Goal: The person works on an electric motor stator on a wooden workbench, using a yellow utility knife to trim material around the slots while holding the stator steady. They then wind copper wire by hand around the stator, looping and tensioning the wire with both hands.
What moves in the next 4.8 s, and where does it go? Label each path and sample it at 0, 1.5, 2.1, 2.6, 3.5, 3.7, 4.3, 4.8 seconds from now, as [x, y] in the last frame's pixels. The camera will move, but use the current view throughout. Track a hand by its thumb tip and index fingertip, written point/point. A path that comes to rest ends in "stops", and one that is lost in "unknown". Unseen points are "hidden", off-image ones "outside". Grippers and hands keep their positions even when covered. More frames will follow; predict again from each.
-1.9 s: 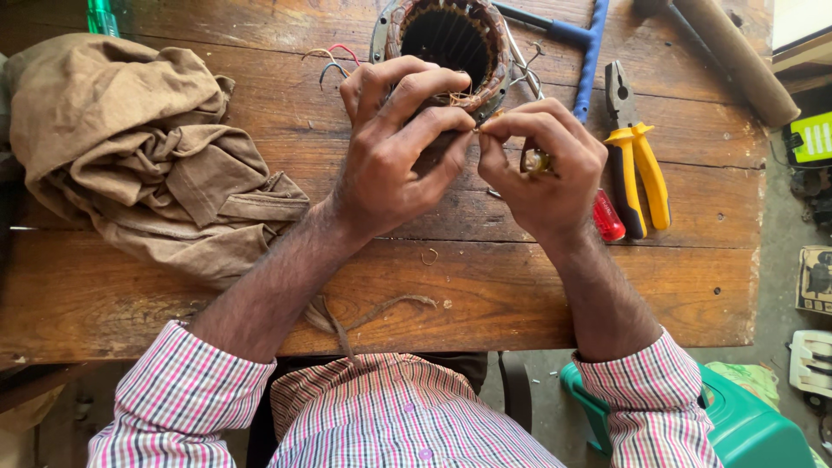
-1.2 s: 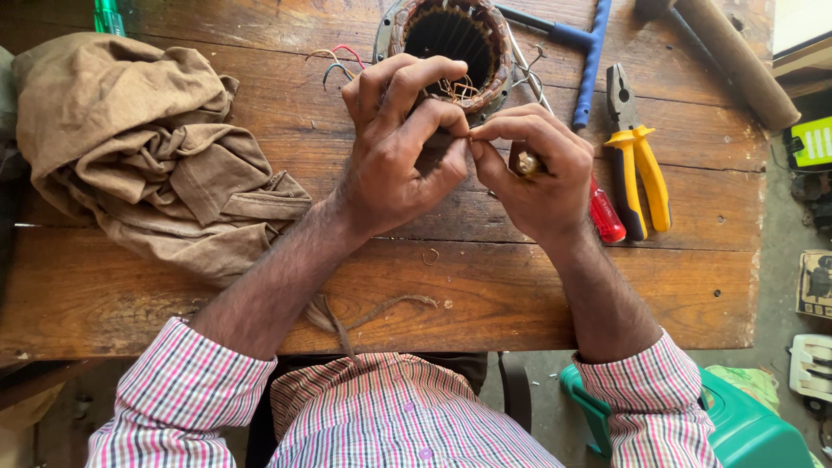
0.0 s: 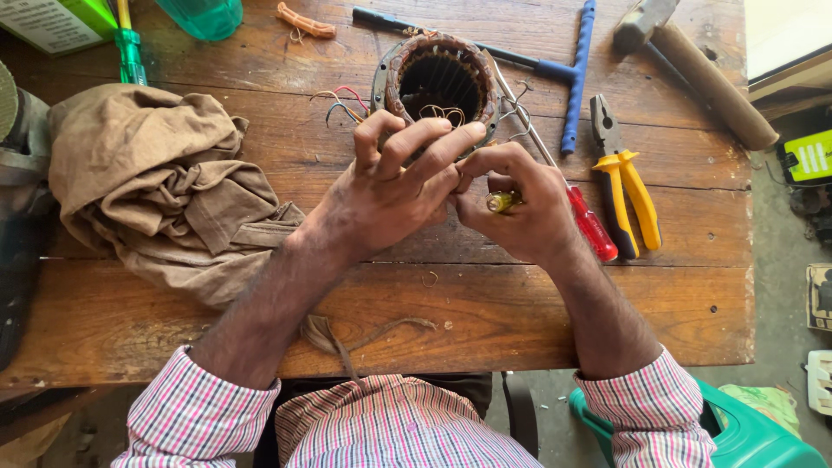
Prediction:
yellow utility knife: [502, 202] [496, 205] [484, 213] [475, 216] [495, 216] [488, 213] [493, 212] [498, 207]
left hand: [454, 177]/[449, 170] [451, 183]/[445, 177] [450, 199]/[447, 176] [453, 201]/[440, 179] [450, 193]/[444, 181] [448, 181]/[435, 174] [455, 192]/[452, 181] [461, 194]/[455, 176]
right hand: [458, 200]/[472, 166] [461, 193]/[486, 148] [453, 201]/[475, 153] [447, 207]/[453, 173] [456, 199]/[491, 183] [453, 202]/[474, 185] [463, 197]/[483, 190] [462, 195]/[489, 187]

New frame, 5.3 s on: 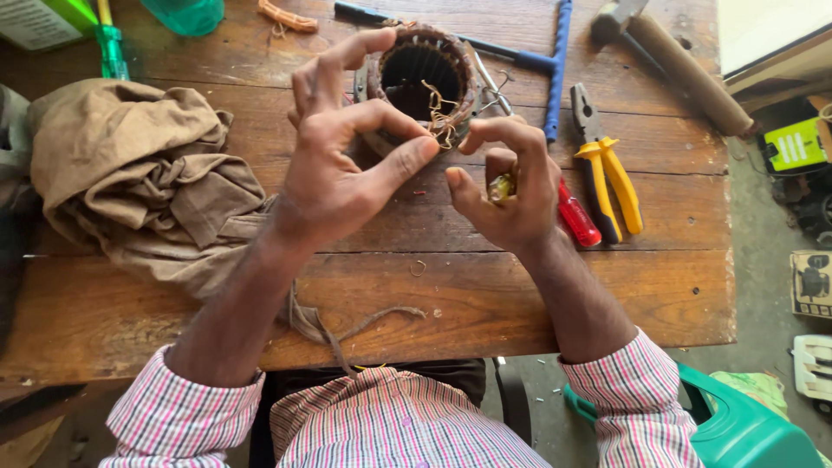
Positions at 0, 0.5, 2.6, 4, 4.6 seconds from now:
yellow utility knife: [502, 187] [486, 180] [618, 318] [492, 199] [455, 155]
thin copper wire strand: [439, 137] [432, 152] hidden [398, 187] hidden
left hand: [431, 156]/[417, 147] [421, 172]/[414, 172] [340, 311]/[327, 312] [417, 262]/[406, 255] [195, 324]/[177, 302]
right hand: [454, 168]/[482, 132] [437, 159]/[453, 149] [662, 333]/[700, 325] [454, 153]/[454, 133] [433, 120]/[435, 117]

